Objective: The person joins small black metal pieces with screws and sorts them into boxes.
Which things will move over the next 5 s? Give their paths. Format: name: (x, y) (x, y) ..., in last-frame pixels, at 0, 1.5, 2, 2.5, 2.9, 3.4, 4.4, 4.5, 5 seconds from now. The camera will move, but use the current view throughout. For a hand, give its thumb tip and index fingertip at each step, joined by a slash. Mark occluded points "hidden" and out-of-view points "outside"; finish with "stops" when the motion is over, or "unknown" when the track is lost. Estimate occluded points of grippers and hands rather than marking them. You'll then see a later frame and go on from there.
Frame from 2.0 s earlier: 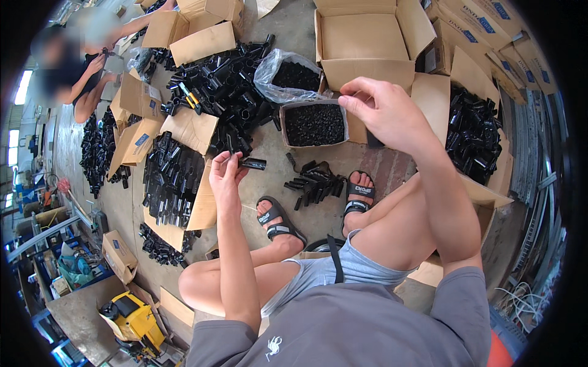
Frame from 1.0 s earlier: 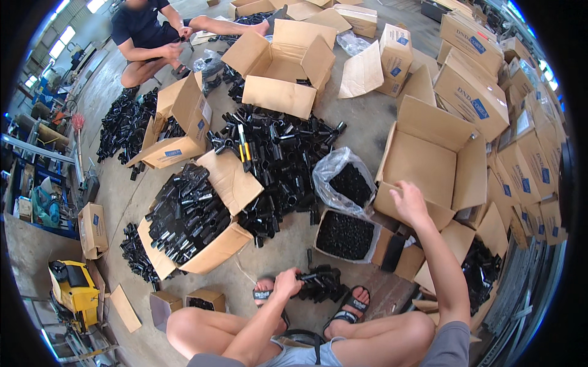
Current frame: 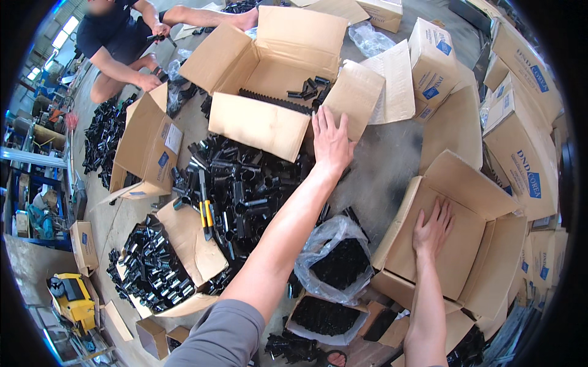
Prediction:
stack of black metal joint pieces: (301, 110) (306, 111) (311, 108) (319, 93) (313, 75) (248, 236) (262, 312) stops
left hand: (354, 141)/(343, 113) (306, 110)/(302, 104) (317, 102)/(319, 84) (310, 101)/(314, 88) (309, 85)/(304, 75) (257, 266)/(260, 248) (260, 327)/(244, 304) (266, 331)/(249, 301) (267, 333)/(277, 318)
right hand: (425, 212)/(441, 199) (425, 215)/(442, 201) (423, 214)/(440, 200) (423, 214)/(440, 200) (424, 215)/(440, 201) (431, 202)/(447, 189) unknown

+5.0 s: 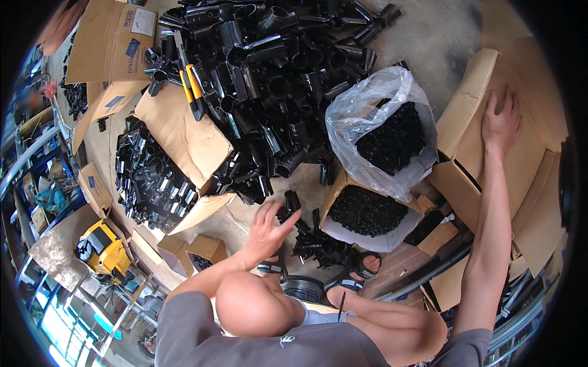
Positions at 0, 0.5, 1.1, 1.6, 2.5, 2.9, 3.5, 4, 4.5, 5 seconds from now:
left hand: (290, 234)/(300, 215) (274, 239)/(287, 225) (290, 239)/(299, 227) (296, 237)/(304, 230) (286, 228)/(294, 216) (256, 236)/(273, 221) outside outside outside outside
right hand: (493, 93)/(510, 87) (482, 99)/(499, 93) stops

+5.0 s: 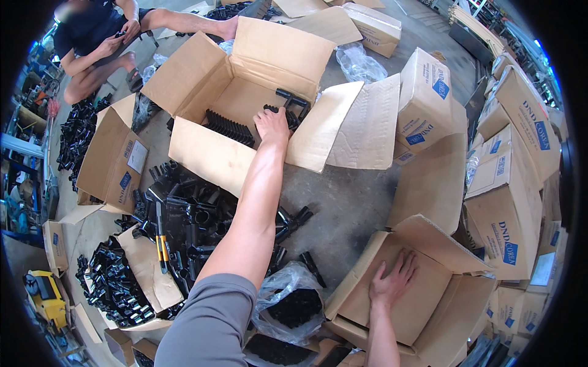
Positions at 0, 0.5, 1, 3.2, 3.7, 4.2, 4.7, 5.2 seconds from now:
stack of black metal joint pieces: (284, 117) (282, 118) (280, 118) (223, 340) stops
stack of black metal joint pieces: (236, 131) (236, 131) (236, 131) (236, 131) (236, 131) (231, 129) (259, 120) (255, 98)
left hand: (281, 123)/(280, 114) (282, 129)/(295, 111) (279, 123)/(293, 113) (208, 355)/(229, 353) (231, 158)/(225, 141) (254, 138)/(237, 127) (265, 126)/(265, 115) (276, 109)/(244, 90)

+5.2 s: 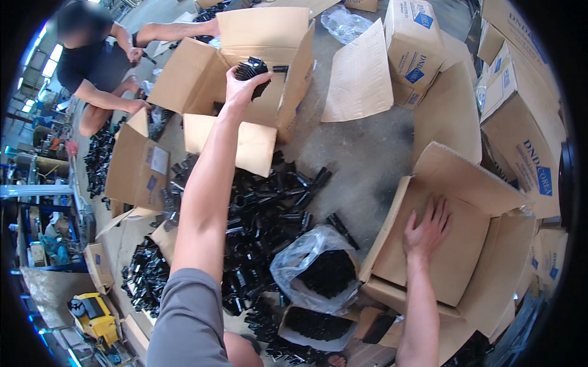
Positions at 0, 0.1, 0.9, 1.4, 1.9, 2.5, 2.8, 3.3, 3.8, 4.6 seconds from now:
stack of black metal joint pieces: (252, 74) (231, 77) (241, 338) (236, 333) stops
left hand: (272, 78)/(241, 71) (255, 91)/(223, 75) (245, 348)/(242, 330) (253, 343)/(239, 330) (247, 356)/(245, 350) (257, 340)/(254, 336) (259, 336)/(255, 332) (264, 330)/(261, 324) (261, 329)/(258, 326) (257, 337)/(254, 331)
right hand: (417, 213)/(434, 197) (416, 213)/(434, 197) (385, 354)/(389, 345) outside outside outside outside outside outside outside

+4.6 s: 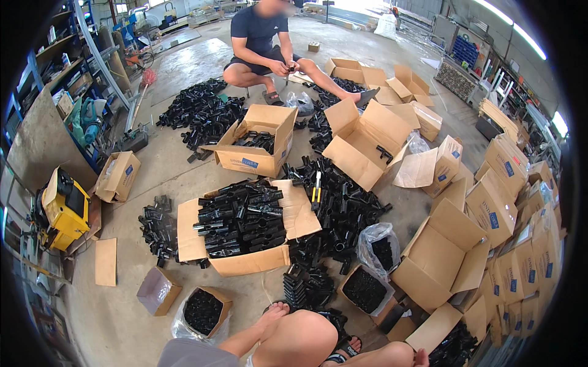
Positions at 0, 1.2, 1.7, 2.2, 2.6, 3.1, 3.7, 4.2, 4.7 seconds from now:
left hand: (280, 314)/(284, 305) (297, 313)/(295, 309) (299, 313)/(296, 309) (300, 317)/(297, 314) (301, 321)/(297, 318) (304, 325)/(299, 322) (304, 327)/(299, 324) (311, 322)/(305, 319) (311, 320)/(305, 320)

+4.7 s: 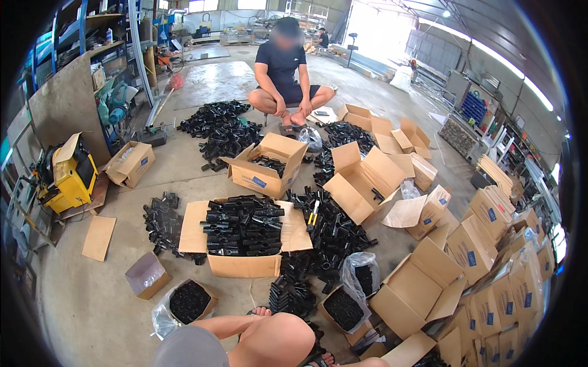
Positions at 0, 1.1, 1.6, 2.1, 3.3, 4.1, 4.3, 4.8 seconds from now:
black metal pipe joint half: hidden (289, 316) (266, 310) (295, 247) (321, 265) (376, 271) (376, 273) (390, 273)
black metal pipe joint half: hidden hidden hidden hidden (333, 295) (372, 277) (371, 277) (390, 279)
left hand: (292, 327)/(287, 326) (294, 320)/(286, 324) (265, 304)/(261, 304) (290, 245)/(282, 249) (322, 246)/(330, 260) (364, 283)/(367, 267) (371, 285)/(374, 265) (382, 293)/(385, 275)
right hand: (367, 350)/(363, 345) (368, 355)/(362, 351) (393, 345)/(382, 342) (360, 312)/(355, 310) (338, 291)/(340, 284) (371, 278)/(371, 273) (376, 282)/(372, 281) (404, 280)/(399, 272)

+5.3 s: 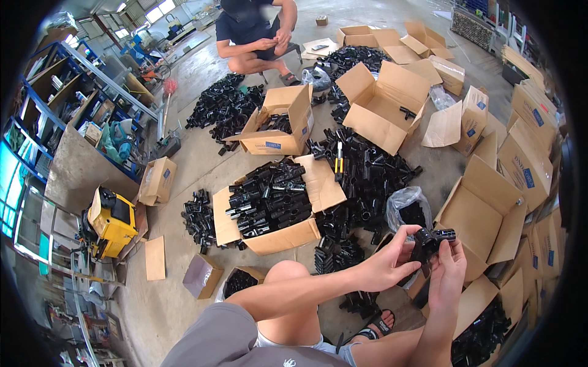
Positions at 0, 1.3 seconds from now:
left hand: (417, 265)/(425, 228) (423, 269)/(426, 256)

